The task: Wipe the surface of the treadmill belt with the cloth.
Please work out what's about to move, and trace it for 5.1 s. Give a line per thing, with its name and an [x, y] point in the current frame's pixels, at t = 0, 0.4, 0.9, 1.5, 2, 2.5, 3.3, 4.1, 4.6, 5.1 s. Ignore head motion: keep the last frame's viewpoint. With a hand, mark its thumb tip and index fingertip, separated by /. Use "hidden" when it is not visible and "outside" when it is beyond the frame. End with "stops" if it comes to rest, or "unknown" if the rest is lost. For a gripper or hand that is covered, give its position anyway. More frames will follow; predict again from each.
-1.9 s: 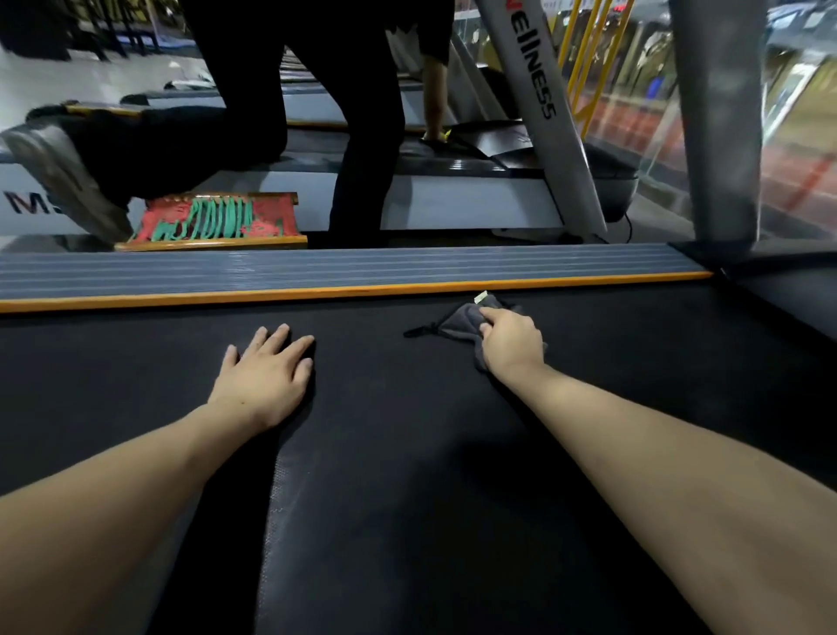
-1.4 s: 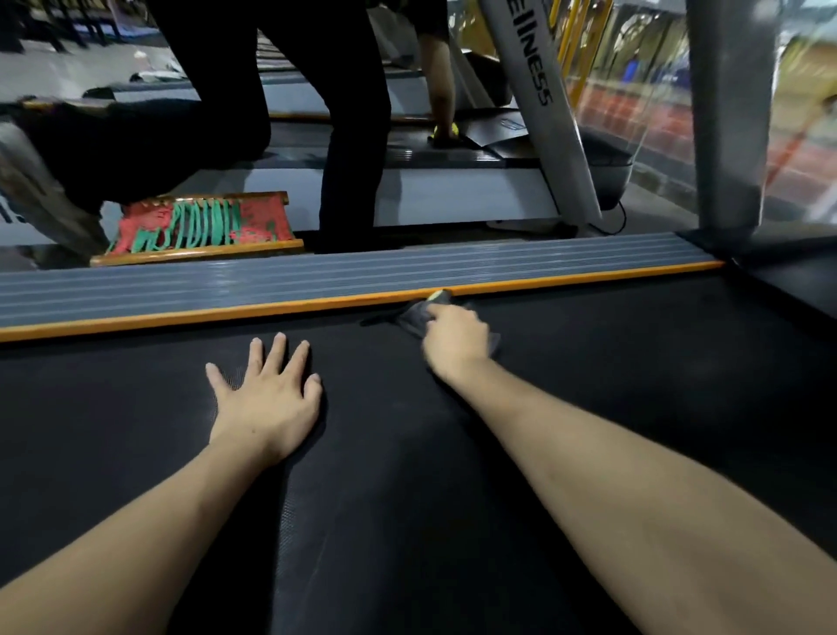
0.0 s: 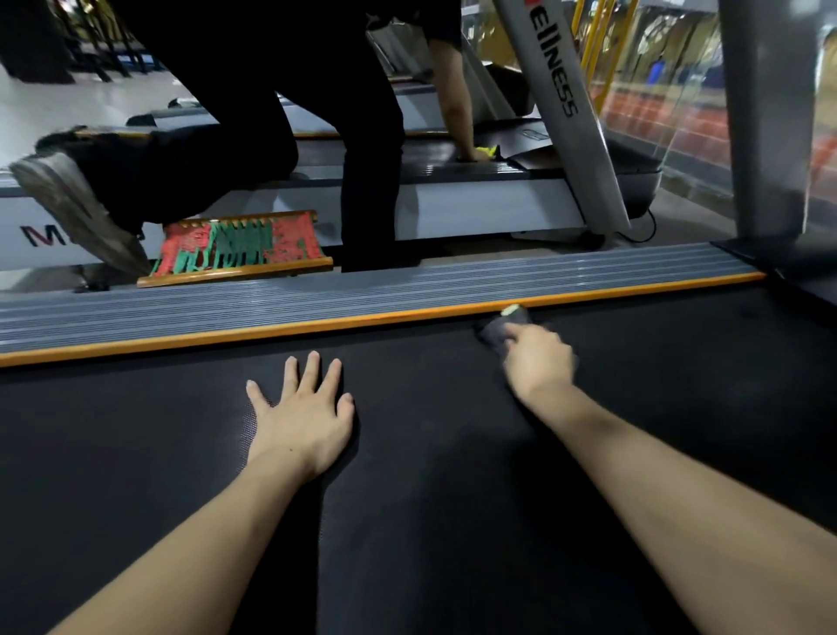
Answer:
dark gray cloth with white tag: [507, 333] [507, 346] [389, 389] [408, 390] [490, 353] [593, 393] [596, 414] [496, 458] [661, 474] [671, 510]
left hand: [344, 390]/[336, 356] [343, 390]/[330, 358] [340, 392]/[330, 356] [341, 391]/[330, 357] [342, 391]/[332, 358] [350, 455]/[349, 413] [358, 489]/[354, 439] [365, 489]/[353, 438] [370, 492]/[359, 441] [364, 493]/[365, 451]
right hand: [512, 346]/[503, 341] [524, 364]/[514, 353] [399, 407]/[382, 390] [420, 412]/[403, 389] [491, 372]/[484, 358] [605, 416]/[595, 394] [598, 437]/[589, 404] [491, 495]/[499, 448] [668, 526]/[658, 465] [680, 559]/[653, 499]

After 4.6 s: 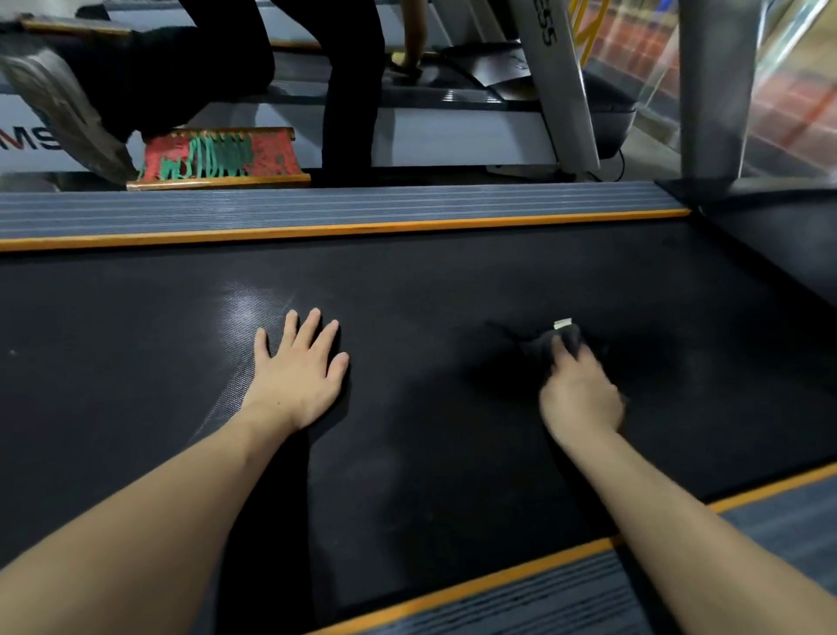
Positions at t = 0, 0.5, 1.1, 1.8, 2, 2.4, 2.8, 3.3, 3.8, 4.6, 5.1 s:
dark gray cloth with white tag: [557, 346] [557, 365] [465, 408] [432, 474] [595, 438] [436, 483] [601, 441] [468, 476] [387, 492] [298, 444] [329, 302]
left hand: [340, 350]/[333, 319] [336, 350]/[337, 326] [346, 426]/[344, 386] [324, 513]/[317, 461] [323, 512]/[319, 475] [320, 513]/[322, 492] [321, 511]/[323, 487] [321, 511]/[322, 481] [313, 513]/[312, 480] [201, 480]/[211, 444] [194, 346]/[205, 320]
right hand: [556, 379]/[558, 340] [557, 395]/[547, 359] [485, 438]/[471, 395] [451, 507]/[427, 455] [610, 468]/[596, 421] [453, 522]/[431, 466] [629, 475]/[605, 424] [492, 507]/[473, 455] [412, 519]/[395, 463] [314, 460]/[316, 428] [343, 309]/[342, 305]

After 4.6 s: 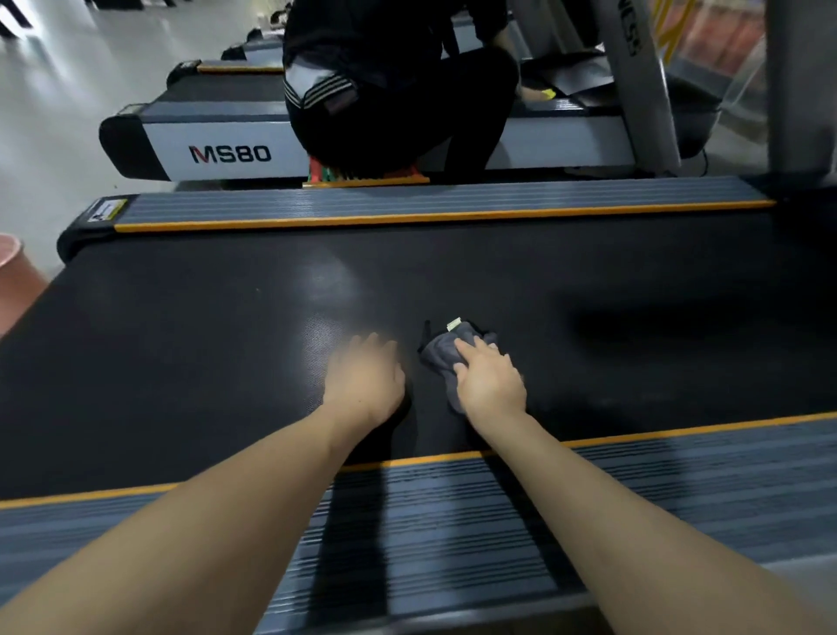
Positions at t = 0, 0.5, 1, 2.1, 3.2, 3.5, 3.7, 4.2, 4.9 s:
dark gray cloth with white tag: [451, 352] [456, 267] [431, 235] [409, 234] [512, 234] [376, 251] [490, 244] [380, 258] [393, 266]
left hand: [396, 364]/[393, 349] [368, 291]/[370, 277] [360, 266]/[350, 248] [358, 267]/[348, 251] [358, 268]/[347, 252] [357, 269]/[346, 251] [362, 270]/[356, 254] [365, 283]/[354, 266] [365, 285]/[355, 265]
right hand: [464, 361]/[461, 344] [468, 272]/[465, 270] [440, 239]/[436, 239] [415, 246]/[414, 241] [509, 245]/[512, 243] [377, 265]/[374, 260] [493, 257]/[489, 249] [383, 275]/[377, 268] [404, 277]/[404, 266]

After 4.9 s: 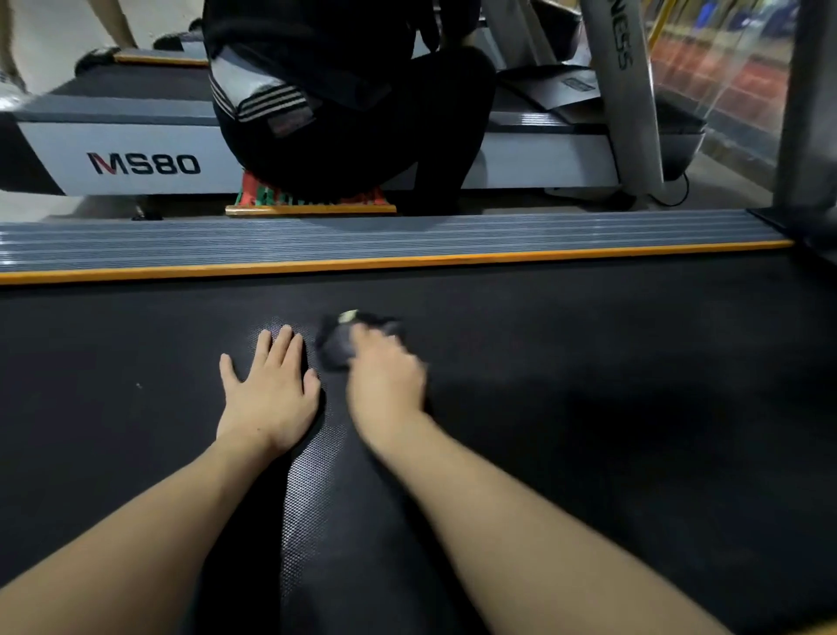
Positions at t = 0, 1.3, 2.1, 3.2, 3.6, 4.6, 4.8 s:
dark gray cloth with white tag: [348, 339] [533, 363] [491, 382] [448, 447] [405, 439] [422, 507] [594, 478]
left hand: [308, 367]/[294, 335] [307, 432]/[305, 388] [299, 436]/[292, 389] [255, 497]/[249, 451] [256, 500]/[260, 457] [242, 614]/[248, 553] [238, 612]/[247, 556]
right hand: [364, 355]/[363, 339] [541, 377]/[539, 356] [484, 411]/[492, 379] [472, 480]/[464, 430] [412, 478]/[410, 437] [447, 538]/[431, 485] [614, 503]/[617, 461]

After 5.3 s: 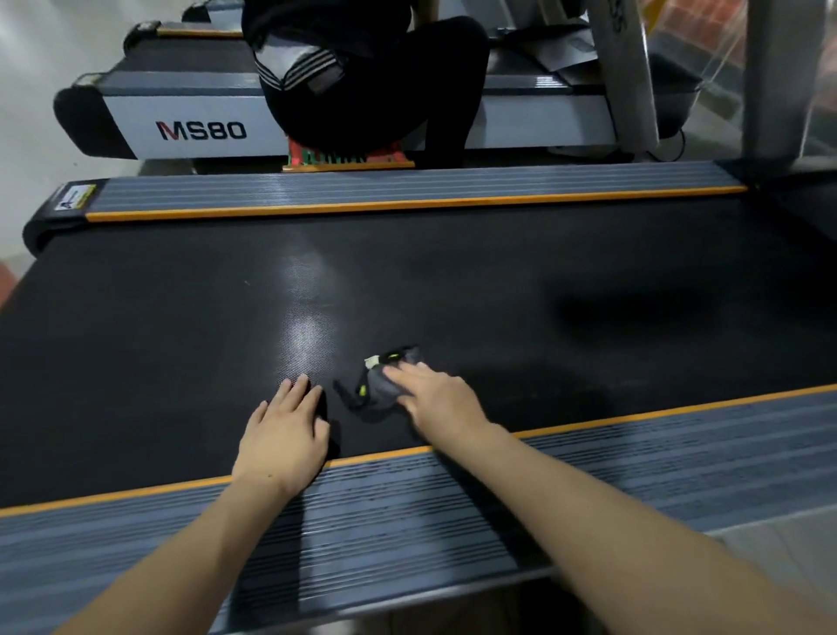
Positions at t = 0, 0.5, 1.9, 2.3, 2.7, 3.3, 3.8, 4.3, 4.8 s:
dark gray cloth with white tag: [386, 381] [501, 369] [375, 404] [358, 358] [353, 367] [294, 360] [272, 365] [276, 295] [295, 235]
left hand: [316, 412]/[317, 381] [319, 407]/[319, 399] [294, 410]/[298, 384] [291, 407]/[297, 384] [290, 407]/[292, 386] [220, 408]/[224, 393] [180, 383]/[189, 359] [204, 313]/[210, 297] [172, 279]/[172, 260]
right hand: [404, 397]/[391, 368] [506, 387]/[512, 363] [394, 416]/[375, 388] [366, 369]/[356, 343] [366, 372]/[356, 349] [309, 368]/[302, 340] [282, 374]/[284, 345] [285, 301]/[284, 280] [303, 239]/[303, 236]

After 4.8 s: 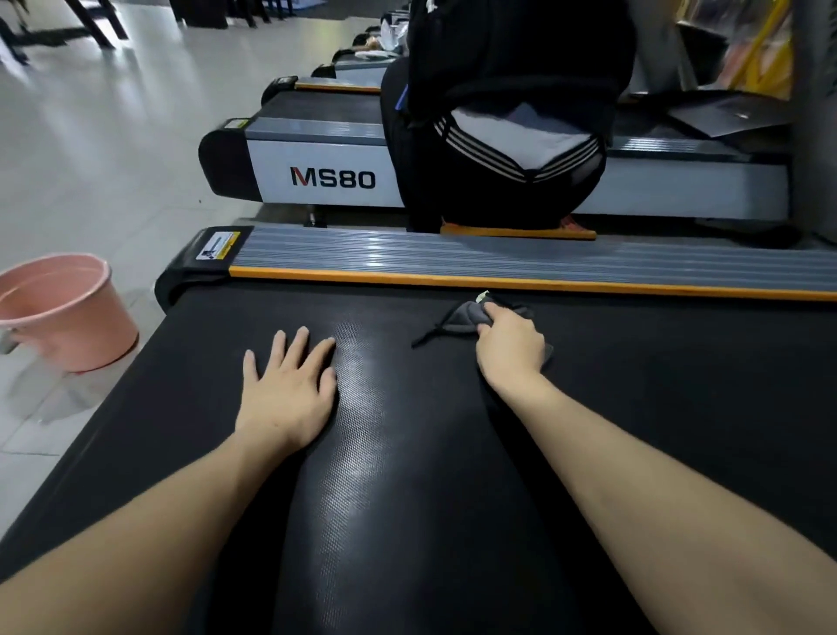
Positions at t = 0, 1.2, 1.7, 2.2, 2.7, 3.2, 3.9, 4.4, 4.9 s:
dark gray cloth with white tag: [476, 318] [378, 310] [439, 303] [419, 383] [417, 425] [367, 427] [338, 371] [308, 370] [305, 473]
left hand: [327, 366]/[324, 336] [328, 365]/[307, 333] [328, 364]/[308, 331] [328, 365]/[307, 331] [320, 386]/[312, 350] [273, 404]/[281, 368] [254, 410]/[255, 367] [242, 411]/[242, 366] [240, 412]/[243, 374]
right hand: [489, 325]/[485, 321] [390, 316]/[390, 314] [446, 303]/[446, 296] [436, 382]/[425, 361] [433, 432]/[419, 409] [386, 431]/[372, 407] [352, 360]/[339, 340] [323, 363]/[307, 344] [325, 480]/[305, 455]

